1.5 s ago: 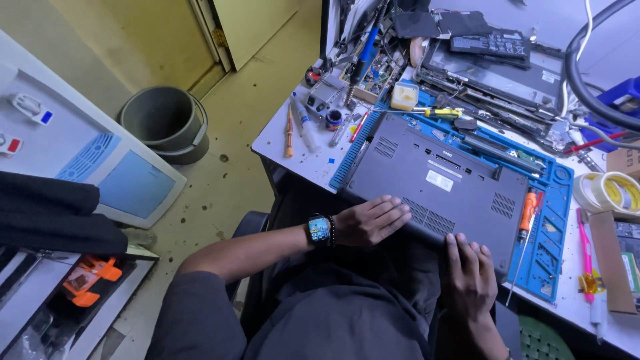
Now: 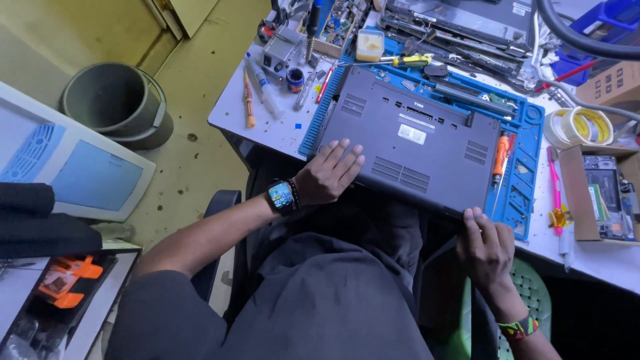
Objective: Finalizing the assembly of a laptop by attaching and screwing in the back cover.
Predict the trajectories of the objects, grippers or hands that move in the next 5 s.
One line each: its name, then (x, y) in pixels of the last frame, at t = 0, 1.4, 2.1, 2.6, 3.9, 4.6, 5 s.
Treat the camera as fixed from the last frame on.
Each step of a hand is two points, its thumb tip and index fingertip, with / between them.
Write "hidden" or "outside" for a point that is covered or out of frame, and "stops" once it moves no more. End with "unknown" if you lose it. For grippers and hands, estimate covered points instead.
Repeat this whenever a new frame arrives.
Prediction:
left hand: (354, 181)/(364, 158) (372, 183)/(389, 174) (380, 188)/(396, 180) (343, 174)/(360, 166) (317, 171)/(344, 122) (330, 182)/(348, 124) (362, 118)/(357, 95)
right hand: (465, 229)/(466, 211) (423, 205)/(420, 187) (417, 202)/(413, 185) (435, 217)/(442, 192) (458, 235)/(479, 174) (467, 239)/(477, 177) (488, 153)/(489, 141)

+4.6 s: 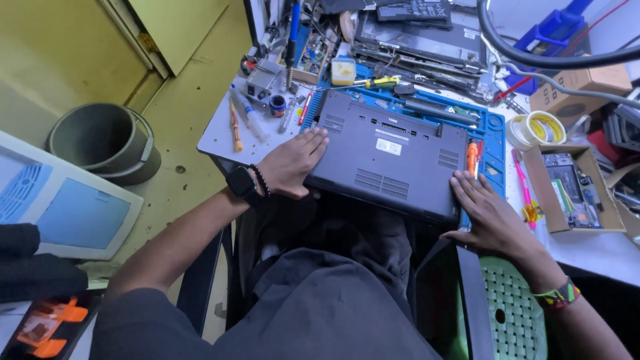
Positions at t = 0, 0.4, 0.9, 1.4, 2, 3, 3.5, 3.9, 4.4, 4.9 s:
left hand: (315, 197)/(327, 141) (340, 135)/(334, 114) (338, 130)/(333, 106) (339, 129)/(326, 109) (337, 125)/(342, 101) (332, 119)/(330, 100) (414, 146)/(417, 146) (457, 170)/(457, 149) (460, 163)/(458, 146) (461, 161)/(460, 146)
right hand: (451, 240)/(451, 181) (459, 159)/(459, 147) (454, 155)/(457, 134) (457, 156)/(459, 132) (457, 146)/(456, 122) (455, 146)/(458, 133) (452, 145)/(457, 132) (466, 129)/(464, 108) (470, 179)/(476, 166) (468, 182)/(479, 161)

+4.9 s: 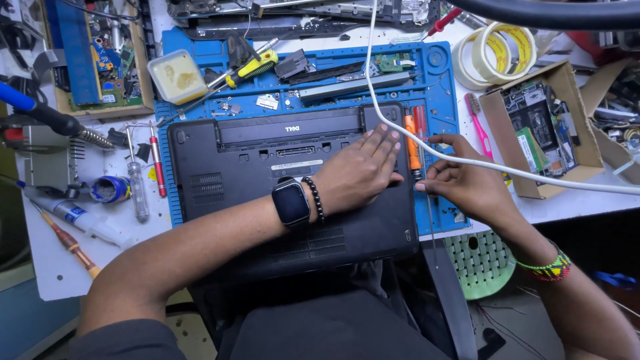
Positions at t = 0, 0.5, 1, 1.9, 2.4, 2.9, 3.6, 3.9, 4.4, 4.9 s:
long red-handled screwdriver: (425, 170) (437, 175) (444, 160) (469, 182) (556, 180) (586, 200) (579, 230) (581, 259) (605, 256) (629, 224)
left hand: (406, 176)/(400, 145) (411, 170)/(416, 139) (428, 177)/(431, 146) (467, 184)/(474, 175) (470, 199)/(472, 198) (443, 171)/(424, 164) (443, 196)/(445, 200) (451, 207)/(444, 210) (454, 212)/(450, 218) (483, 203)/(480, 196)
right hand: (420, 190)/(430, 146) (438, 179)/(431, 158) (444, 173)/(438, 164) (462, 196)/(476, 184) (546, 187)/(567, 173) (589, 210)/(592, 191) outside outside outside/(637, 237) (613, 221)/(597, 212)

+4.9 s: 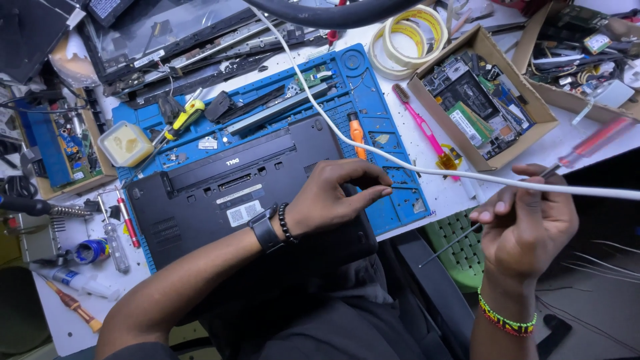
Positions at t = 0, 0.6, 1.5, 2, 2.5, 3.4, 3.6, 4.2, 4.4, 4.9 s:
long red-handled screwdriver: (540, 178) (415, 144) (470, 77) hidden hidden (470, 79) stops
left hand: (389, 190)/(391, 183) (367, 163)/(377, 158) (301, 211)/(306, 208) (346, 201)/(349, 187) (335, 210)/(347, 192) (342, 212)/(347, 203) (358, 221)/(362, 207) (382, 157)/(396, 162) (387, 161)/(404, 150) (372, 173)/(377, 161)
right hand: (529, 178)/(517, 171) (415, 154)/(417, 139) (460, 82)/(475, 72) (328, 256)/(315, 252) (330, 233)/(322, 232) (365, 218)/(355, 209) (367, 208)/(361, 200) (433, 176)/(429, 168) (434, 177)/(430, 174) (404, 179)/(410, 174)

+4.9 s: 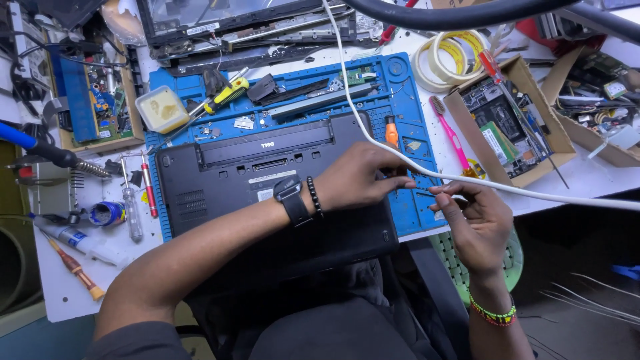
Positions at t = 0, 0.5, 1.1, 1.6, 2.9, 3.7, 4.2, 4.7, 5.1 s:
orange screwdriver with black cap: (392, 139) (392, 139) (391, 148) (424, 132) (473, 124) (472, 125) (478, 128) stops
left hand: (410, 184)/(416, 173) (385, 216)/(404, 209) (358, 223)/(367, 211) (366, 204)/(372, 190) (410, 177)/(411, 176) (421, 165)/(421, 155) (425, 173)/(426, 164) (414, 172)/(414, 167) (414, 164)/(414, 160)
right hand: (441, 194)/(447, 190) (400, 208)/(404, 210) (382, 149)/(394, 139) (418, 133)/(434, 104) (476, 130)/(499, 105) (477, 134)/(502, 108) (483, 139)/(511, 114) stops

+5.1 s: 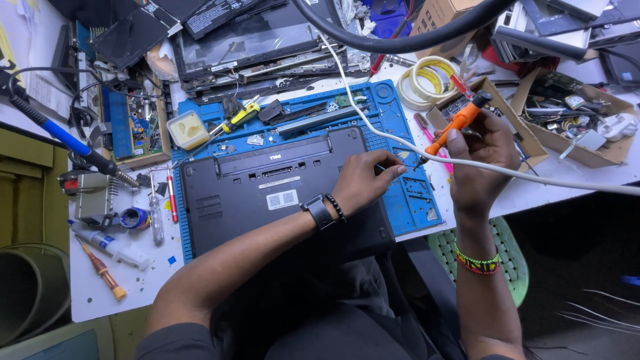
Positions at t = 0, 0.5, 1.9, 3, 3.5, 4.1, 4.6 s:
orange screwdriver with black cap: (452, 128) (455, 128) (466, 131) (424, 206) (427, 207) (391, 215) (393, 208)
left hand: (401, 164)/(401, 162) (408, 168)/(413, 161) (405, 162)/(407, 160) (347, 212)/(351, 200) (341, 211)/(346, 202) (334, 212)/(339, 202) (321, 215)/(324, 207)
right hand: (452, 129)/(473, 109) (455, 128)/(474, 111) (465, 131)/(492, 113) (420, 212)/(455, 187) (426, 213)/(456, 190) (379, 213)/(414, 201) (377, 210)/(401, 191)

